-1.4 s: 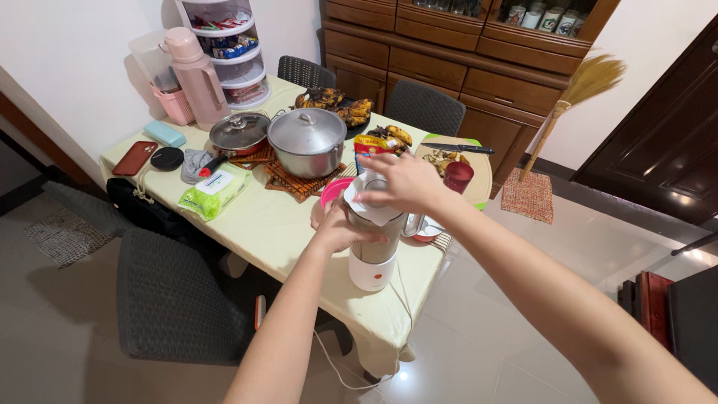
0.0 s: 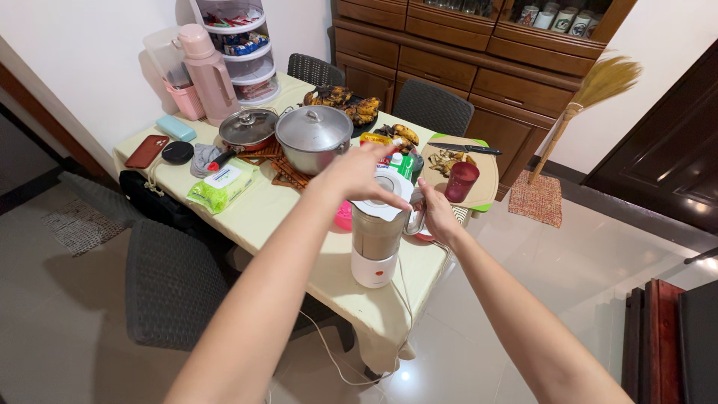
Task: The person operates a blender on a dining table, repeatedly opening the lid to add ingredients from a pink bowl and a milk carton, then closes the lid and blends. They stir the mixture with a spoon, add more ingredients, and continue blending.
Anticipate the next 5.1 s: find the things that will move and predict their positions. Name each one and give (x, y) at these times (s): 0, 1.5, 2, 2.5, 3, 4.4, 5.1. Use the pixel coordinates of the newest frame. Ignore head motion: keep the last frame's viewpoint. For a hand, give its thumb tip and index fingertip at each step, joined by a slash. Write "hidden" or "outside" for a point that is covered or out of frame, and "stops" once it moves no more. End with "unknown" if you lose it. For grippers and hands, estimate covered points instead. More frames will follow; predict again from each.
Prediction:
white blender lid: (381, 192) (373, 190) (373, 190) (379, 189) (382, 186) (384, 175) (382, 187)
left hand: (400, 211)/(389, 145) (381, 277)/(346, 239) (378, 279)/(345, 239) (384, 177)/(371, 142) (396, 194)/(387, 154) (384, 186)/(381, 116) (375, 202)/(387, 125)

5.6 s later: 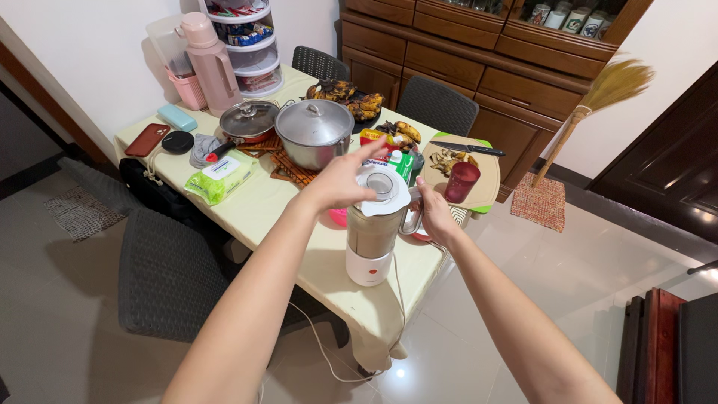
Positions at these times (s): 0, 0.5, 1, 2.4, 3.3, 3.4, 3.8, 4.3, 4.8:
white blender lid: (378, 190) (377, 192) (377, 192) (377, 192) (377, 192) (377, 192) (389, 192) (377, 160) (366, 153)
left hand: (367, 197)/(378, 137) (369, 284)/(337, 238) (378, 279)/(345, 239) (377, 282)/(344, 238) (356, 268)/(322, 231) (337, 231)/(303, 204) (395, 232)/(404, 151) (385, 162)/(364, 116) (360, 127)/(360, 120)
right hand: (420, 181)/(411, 199) (420, 182)/(410, 200) (419, 182)/(411, 199) (418, 182)/(408, 195) (421, 184)/(410, 199) (424, 182)/(413, 199) (425, 179)/(413, 196) (434, 181)/(418, 196) (448, 238)/(452, 245)

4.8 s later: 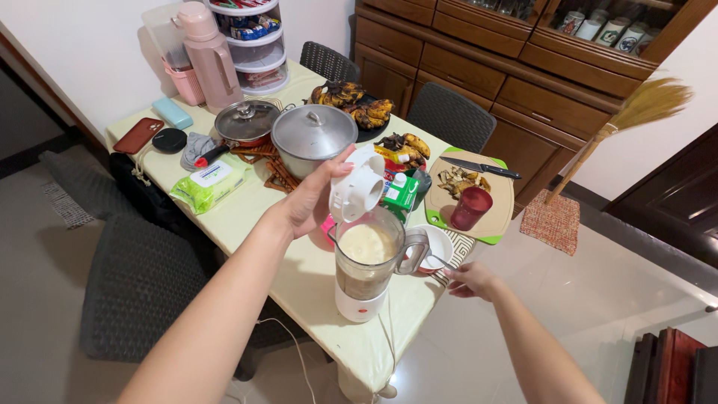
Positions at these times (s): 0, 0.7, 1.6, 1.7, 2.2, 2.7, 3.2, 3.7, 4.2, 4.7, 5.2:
white blender lid: (358, 184) (329, 168) (318, 177) (317, 176) (318, 178) (330, 181) (334, 177) (339, 176) (349, 175) stops
metal spoon: (442, 261) (390, 231) (366, 236) (365, 233) (380, 248) (388, 244) (429, 236) (405, 244) (398, 247) (401, 242) (408, 218)
left hand: (347, 166)/(353, 147) (301, 155)/(336, 148) (282, 166)/(320, 158) (282, 166)/(320, 157) (281, 168)/(322, 160) (297, 170)/(331, 161) (301, 166)/(337, 157) (308, 167)/(339, 151) (321, 163)/(327, 147) (329, 159)/(333, 140) (333, 153)/(349, 139)
right hand: (448, 270)/(452, 278) (413, 219)/(423, 212) (373, 208)/(387, 205) (367, 223)/(377, 218) (391, 233)/(390, 224) (384, 236)/(397, 232) (455, 232)/(450, 231) (450, 257)/(444, 250) (456, 258)/(449, 253) (457, 246)/(451, 248) (465, 200)/(464, 212)

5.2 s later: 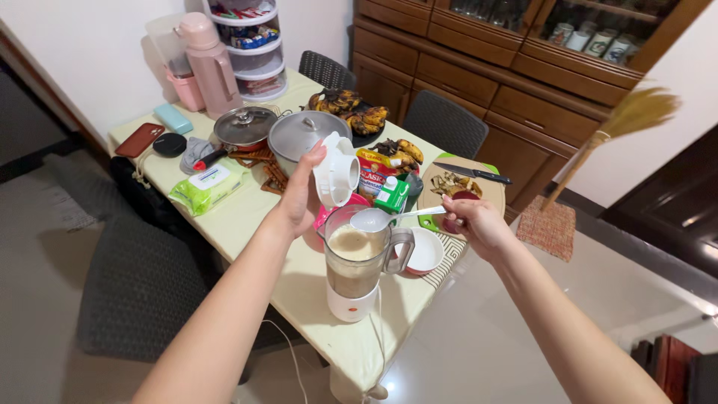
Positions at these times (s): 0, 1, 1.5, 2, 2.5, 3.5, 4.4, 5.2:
white blender lid: (338, 171) (313, 153) (289, 140) (290, 147) (292, 153) (299, 160) (299, 160) (314, 161)
metal spoon: (395, 215) (431, 230) stops
left hand: (319, 151)/(336, 139) (290, 133)/(314, 132) (268, 122)/(295, 123) (271, 130)/(290, 130) (275, 137)/(291, 138) (283, 141)/(297, 144) (284, 140)/(305, 144) (301, 141)/(321, 143)
right hand: (449, 198)/(448, 209) (435, 222)/(450, 215) (355, 225)/(329, 218) (341, 247)/(345, 224) (338, 239)/(333, 216) (331, 252)/(331, 259) (336, 236)/(328, 232) (358, 233)/(343, 226)

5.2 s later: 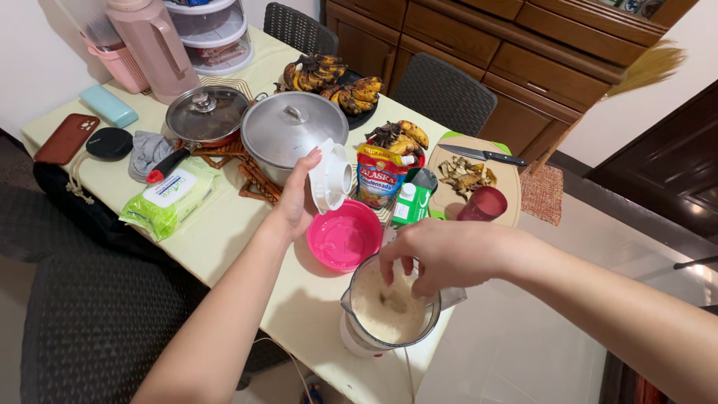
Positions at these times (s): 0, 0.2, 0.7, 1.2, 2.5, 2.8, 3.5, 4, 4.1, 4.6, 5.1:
white blender lid: (331, 175) (328, 174) (312, 182) (316, 192) (315, 197) (317, 198) (307, 199) (319, 206) (320, 207) (374, 164) (435, 175)
left hand: (315, 152)/(336, 148) (311, 152)/(331, 146) (298, 161)/(319, 163) (305, 180)/(315, 176) (305, 185)/(315, 182) (308, 186)/(316, 182) (293, 184)/(304, 179) (306, 192)/(309, 181) (307, 191)/(311, 182) (399, 180)/(345, 127) (415, 166)/(395, 138)
right hand: (419, 300)/(392, 283) (413, 259)/(399, 246) (363, 234)/(350, 227) (361, 243)/(356, 234) (350, 281)/(347, 255) (336, 281)/(342, 251) (336, 220)/(343, 230) (395, 260)/(381, 265) (409, 255)/(392, 255) (394, 133)/(390, 155) (463, 163)/(453, 164)

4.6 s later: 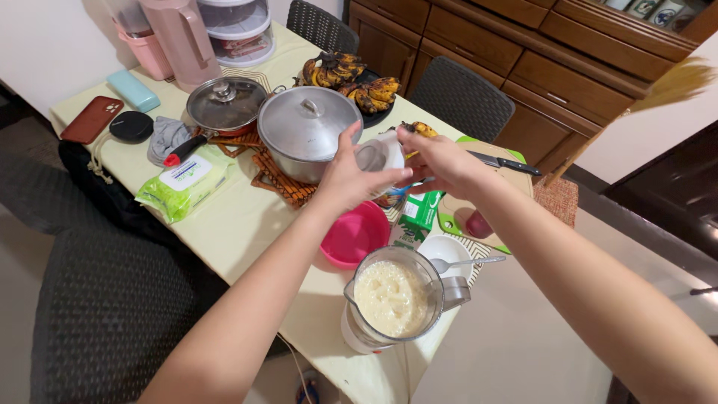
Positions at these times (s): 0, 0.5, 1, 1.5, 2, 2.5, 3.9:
white blender lid: (380, 159) (442, 176) (462, 229) (445, 251) stops
pink plastic bowl: (355, 235) (355, 235) (353, 235) (342, 222) (357, 178) (362, 187) (347, 199)
left hand: (405, 177)/(354, 122) (422, 165)/(404, 137) (330, 228)/(318, 217) (314, 235)/(317, 223) (318, 185)/(319, 155) (327, 188)/(335, 166) (309, 204)/(320, 195)
right hand: (402, 130)/(398, 153) (472, 165)/(461, 166) (471, 255)/(469, 239) (450, 279)/(453, 271) (444, 195)/(432, 180) (388, 216)/(364, 209) (340, 181)/(353, 204)

